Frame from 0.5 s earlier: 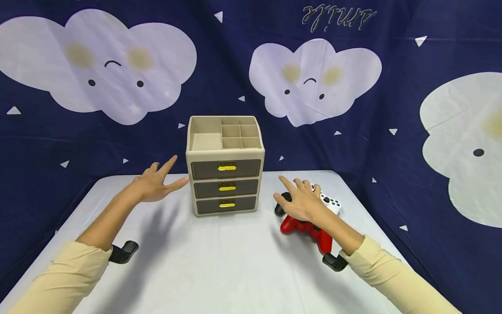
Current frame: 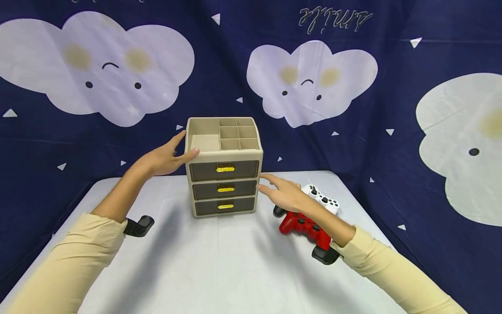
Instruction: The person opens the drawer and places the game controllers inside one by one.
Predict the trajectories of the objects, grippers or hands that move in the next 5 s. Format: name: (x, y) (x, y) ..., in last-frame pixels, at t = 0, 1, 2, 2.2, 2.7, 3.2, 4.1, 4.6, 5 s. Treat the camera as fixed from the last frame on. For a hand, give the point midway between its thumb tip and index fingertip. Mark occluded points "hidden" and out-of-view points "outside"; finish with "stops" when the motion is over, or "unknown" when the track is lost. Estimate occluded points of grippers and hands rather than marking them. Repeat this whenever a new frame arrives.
translucent gray drawer with gold handle: (224, 170) (224, 170) (224, 170) (224, 170) (224, 172) (225, 180) (224, 195) (226, 203) (227, 202)
right hand: (258, 179) (233, 172) (229, 172) (229, 172) (229, 173) (231, 182) (232, 201) (234, 210) (240, 208)

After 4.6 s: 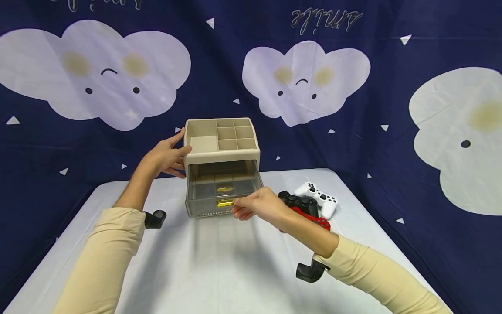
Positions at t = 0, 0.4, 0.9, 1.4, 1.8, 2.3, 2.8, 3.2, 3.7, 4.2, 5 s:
red game controller: (309, 220) (309, 220) (309, 220) (309, 220) (309, 220) (309, 220) (294, 220) (295, 221) (298, 215) (299, 195) (285, 163)
right hand: (233, 208) (239, 206) (275, 196) (299, 191) (306, 203) (308, 218) (308, 223) (310, 224) (310, 220) (310, 200) (302, 170)

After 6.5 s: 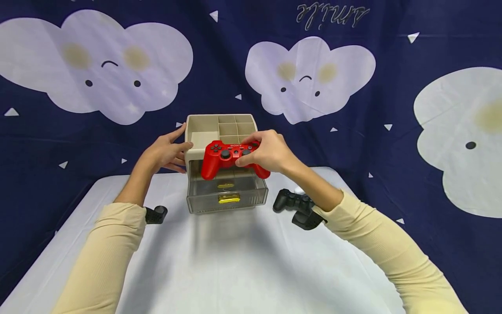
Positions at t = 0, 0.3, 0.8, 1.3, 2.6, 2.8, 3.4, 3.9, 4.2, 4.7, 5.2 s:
red game controller: (235, 156) (227, 164) (224, 173) (224, 180) stops
right hand: (239, 153) (231, 162) (227, 172) (227, 179) (229, 166) (227, 165) (225, 210) (234, 215) (235, 209) (233, 205) (232, 198)

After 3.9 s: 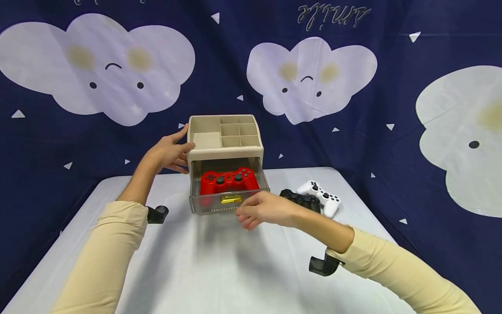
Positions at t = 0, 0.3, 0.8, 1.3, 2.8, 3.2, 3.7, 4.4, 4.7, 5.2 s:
translucent gray drawer with gold handle: (230, 198) (229, 199) (229, 198) (227, 194) (226, 171) (226, 167) stops
right hand: (237, 215) (237, 209) (235, 205) (234, 198) (229, 171) (229, 167) (229, 165) (234, 184) (234, 188) (232, 188)

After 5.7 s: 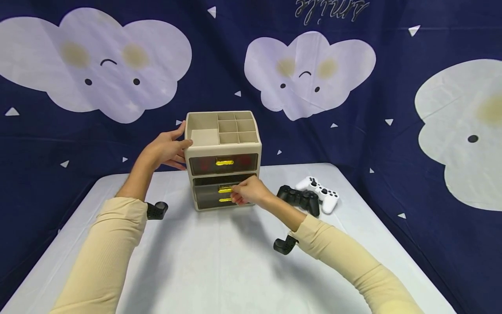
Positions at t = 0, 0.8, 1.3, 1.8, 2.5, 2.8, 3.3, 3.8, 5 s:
translucent gray drawer with gold handle: (225, 191) (227, 204) (228, 213) stops
right hand: (231, 193) (235, 209) (236, 220) (237, 223) (253, 211) (270, 192) (295, 182) (307, 187) (304, 197)

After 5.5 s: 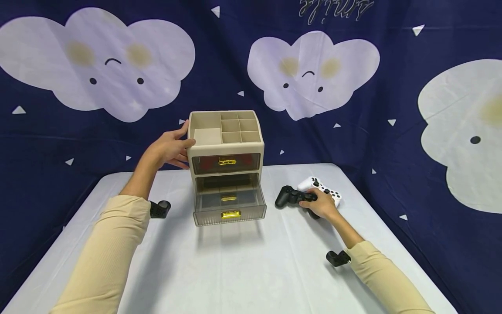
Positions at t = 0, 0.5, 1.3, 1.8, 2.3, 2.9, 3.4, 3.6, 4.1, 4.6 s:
black game controller: (298, 197) (297, 197) (296, 196) (294, 185) (290, 176) (265, 178) (240, 178) (234, 182) (229, 188) (229, 193)
right hand: (305, 198) (305, 198) (304, 197) (301, 187) (297, 176) (272, 177) (249, 178) (242, 180) (234, 188) (234, 192)

